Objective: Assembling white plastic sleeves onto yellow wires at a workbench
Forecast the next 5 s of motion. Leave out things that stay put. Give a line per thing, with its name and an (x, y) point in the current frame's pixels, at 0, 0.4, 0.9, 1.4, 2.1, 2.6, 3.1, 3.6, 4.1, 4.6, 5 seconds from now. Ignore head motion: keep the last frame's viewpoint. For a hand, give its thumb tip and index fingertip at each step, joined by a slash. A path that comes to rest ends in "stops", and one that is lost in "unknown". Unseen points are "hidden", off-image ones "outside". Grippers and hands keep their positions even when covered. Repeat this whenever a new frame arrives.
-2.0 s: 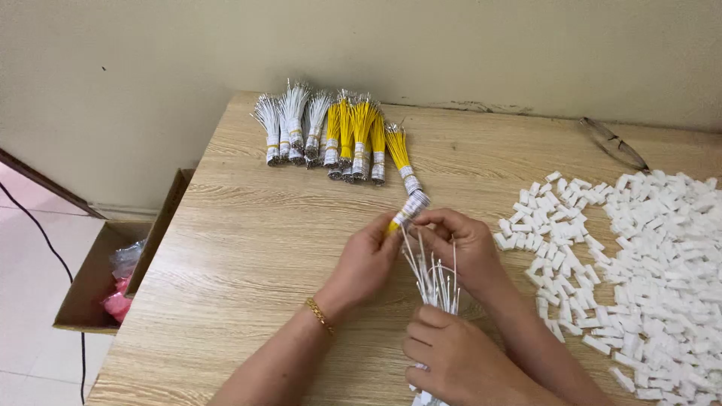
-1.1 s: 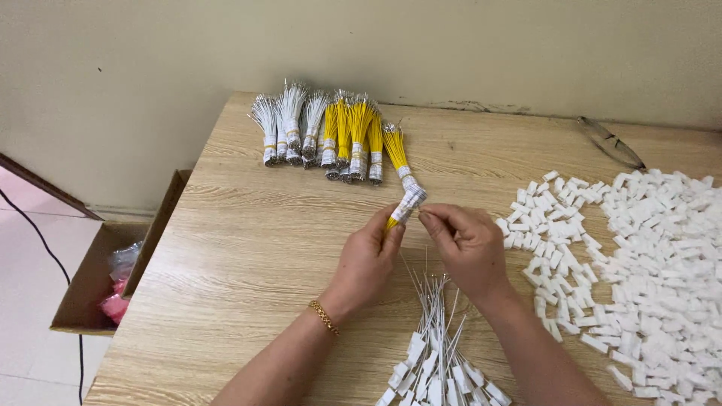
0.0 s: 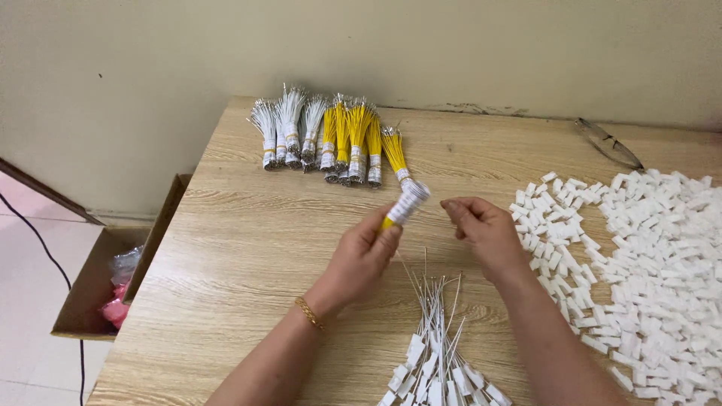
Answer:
yellow wire bundle: (387, 224) (380, 230) (379, 228) (397, 251) (385, 257) (392, 244) (377, 233) (380, 230) (389, 225) (380, 237) (404, 233)
white paper wrapper: (406, 203) (398, 204) (396, 205) (414, 209) (418, 220) (430, 211) (506, 180) (455, 158) (132, 169) hidden hidden
left hand: (395, 232)/(403, 208) (386, 226)/(394, 223) (386, 230)/(393, 227) (401, 230)/(408, 237) (395, 255)/(406, 264) (397, 251)/(404, 258) (382, 252)/(385, 248) (375, 246)/(370, 233) (386, 242)/(374, 230) (381, 250)/(371, 196) (401, 275)/(425, 212)
right hand: (451, 205)/(448, 204) (463, 184)/(462, 171) (507, 149)/(506, 121) (413, 219)/(411, 230) (418, 220)/(417, 218) (441, 243)/(437, 180) (523, 172)/(524, 170) (461, 161)/(476, 134) (148, 176)/(115, 149) (396, 228)/(380, 202) (429, 265)/(415, 264)

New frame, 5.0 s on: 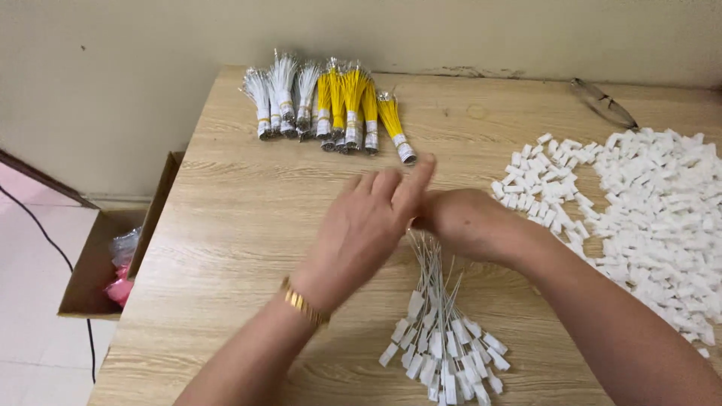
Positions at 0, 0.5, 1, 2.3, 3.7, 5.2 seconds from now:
yellow wire bundle: (401, 193) (432, 187) (439, 179) (493, 167) (451, 184) (458, 177)
bunch of white wires with sleeves: (440, 327) (420, 296) (343, 235) (346, 243) (347, 251) (343, 248)
left hand: (400, 233)/(423, 167) (466, 387)/(490, 361) (346, 314)/(358, 308) (377, 254)/(383, 222) (350, 217)/(360, 206) (279, 153)/(263, 107)
right hand: (428, 222)/(414, 224) (435, 206)/(443, 214) (447, 198)/(448, 200) (500, 187)/(508, 180) (460, 187)/(461, 184) (461, 193)/(468, 175)

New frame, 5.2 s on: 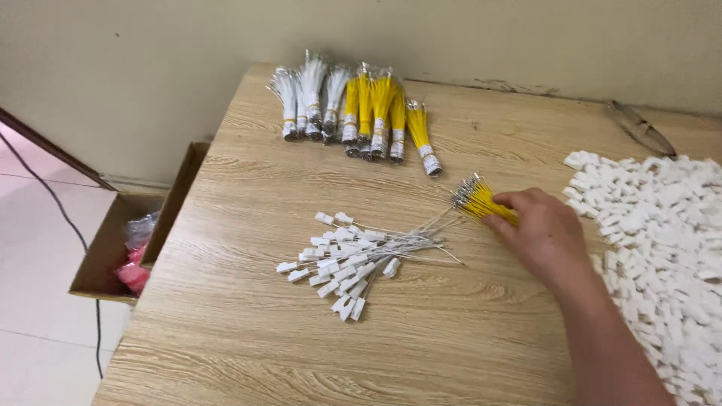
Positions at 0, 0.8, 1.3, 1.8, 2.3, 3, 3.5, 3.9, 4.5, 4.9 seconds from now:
yellow wire bundle: (487, 202) (476, 200) (475, 205) (477, 210) (474, 212) (513, 213) stops
white sleeve with wire: hidden hidden hidden hidden hidden (383, 298) (397, 266) (411, 238) (395, 238) (401, 233)
small bunch of yellow wires: hidden hidden hidden hidden hidden hidden (500, 254) (446, 227) (434, 218) (458, 223)
left hand: (311, 172)/(299, 124) (337, 217)/(331, 175) (358, 242)/(357, 211) (365, 244)/(368, 232) (364, 247)/(369, 236) (382, 302)/(376, 290) (374, 265)/(380, 251) (401, 238)/(405, 228) (386, 221)/(396, 225) (382, 207)/(396, 219)
right hand: (488, 218)/(497, 198) (478, 214)/(482, 207) (477, 209)/(482, 206) (482, 201)/(487, 200) (477, 204)/(477, 202) (512, 232)/(509, 226) (489, 251)/(486, 246) (430, 236)/(426, 235) (411, 231)/(410, 229) (432, 238)/(438, 230)

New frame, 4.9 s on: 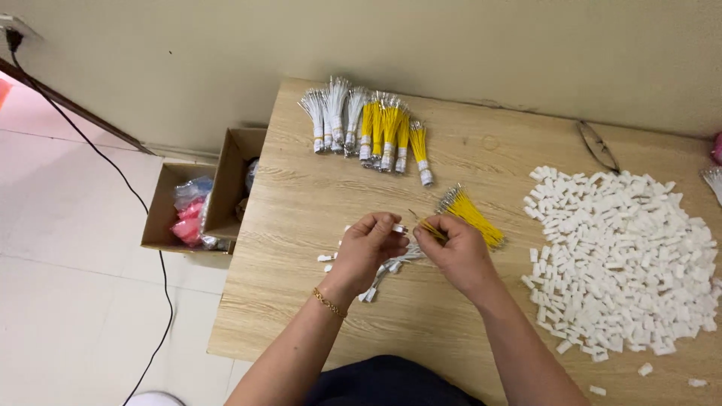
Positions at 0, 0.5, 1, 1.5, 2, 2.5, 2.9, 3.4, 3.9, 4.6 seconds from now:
white sleeve with wire: (399, 229) (406, 230) (408, 234) (405, 240) (402, 239) (377, 211) (361, 193) stops
small bunch of yellow wires: (431, 229) (445, 233) (446, 233) (425, 242) (420, 239) (460, 210) (440, 228) (418, 228) (418, 237) (424, 233)
left hand: (389, 215)/(397, 219) (395, 219)/(401, 222) (398, 223)/(403, 225) (399, 226)/(400, 230) (398, 227)/(398, 231) (366, 202)/(365, 203) (375, 228)/(376, 219) (388, 231)/(392, 223) (401, 235)/(400, 233) (394, 237)/(399, 226)
right hand: (416, 237)/(420, 232) (425, 238)/(428, 234) (427, 240)/(431, 236) (414, 243)/(417, 239) (412, 242)/(415, 239) (458, 207)/(451, 211) (431, 228)/(431, 224) (417, 231)/(416, 229) (411, 244)/(410, 237) (416, 235)/(417, 230)

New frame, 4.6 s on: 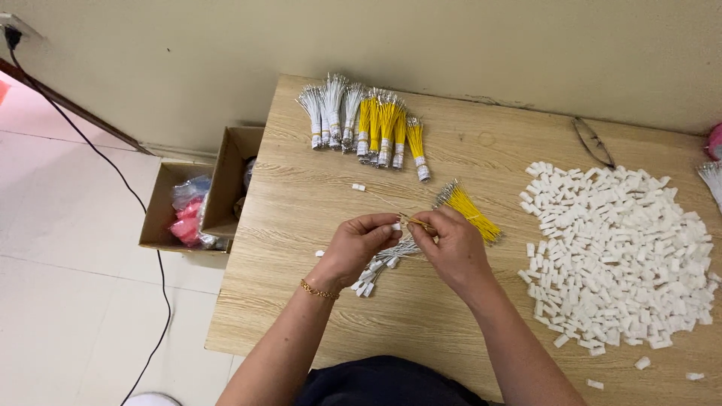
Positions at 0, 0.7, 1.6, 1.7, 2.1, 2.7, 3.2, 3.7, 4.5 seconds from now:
white sleeve with wire: (396, 227) (393, 225) (396, 225) (397, 228) (395, 225) hidden hidden hidden (360, 192)
small bunch of yellow wires: (421, 223) (425, 223) (423, 222) (421, 224) (412, 223) (450, 201) (448, 215) (471, 213) (428, 227)
left hand: (391, 229)/(396, 219) (385, 226)/(393, 216) (387, 224)/(392, 217) (390, 227)/(394, 219) (387, 225)/(390, 219) (372, 209)/(376, 197) (401, 236)/(400, 232) (367, 202)/(368, 178) (346, 232)/(351, 225)
right hand: (413, 225)/(414, 220) (415, 225)/(414, 224) (411, 227)/(412, 231) (406, 228)/(409, 228) (406, 226)/(406, 227) (444, 204)/(442, 206) (443, 221)/(436, 211) (474, 212)/(468, 210) (423, 229)/(423, 225)

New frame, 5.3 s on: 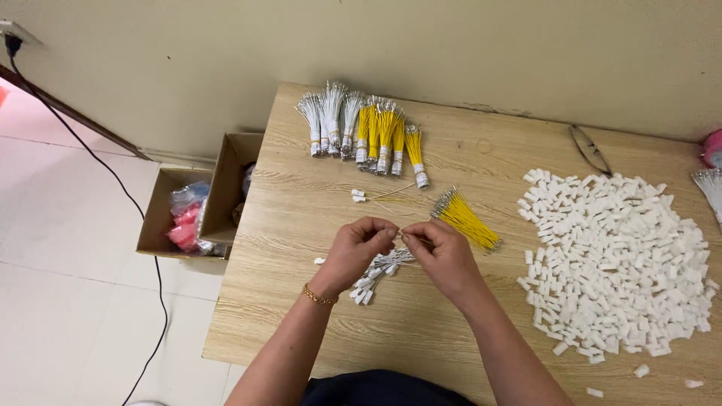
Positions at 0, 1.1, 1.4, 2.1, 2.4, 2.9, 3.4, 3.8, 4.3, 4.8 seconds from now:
white sleeve with wire: hidden (392, 234) (390, 232) (393, 234) (396, 233) (396, 236) (393, 234) (384, 216) (363, 208) (363, 208)
small bunch of yellow wires: (411, 236) (418, 231) (419, 231) (420, 231) (417, 230) (416, 234) (412, 231) (405, 205) (433, 222) (456, 237)
left hand: (393, 231)/(395, 228) (385, 233)/(389, 219) (382, 231)/(388, 217) (385, 231)/(389, 225) (389, 229)/(395, 226) (390, 230)/(393, 227) (387, 228)/(390, 228) (380, 212)/(381, 210) (376, 243)/(377, 234) (384, 266)/(385, 263)
right hand: (405, 239)/(403, 233) (411, 236)/(412, 233) (410, 236)/(415, 236) (407, 235)/(407, 233) (411, 233)/(409, 231) (410, 240)/(410, 238) (407, 238)/(404, 235) (405, 212)/(403, 211) (412, 237)/(409, 227) (407, 259)/(407, 256)

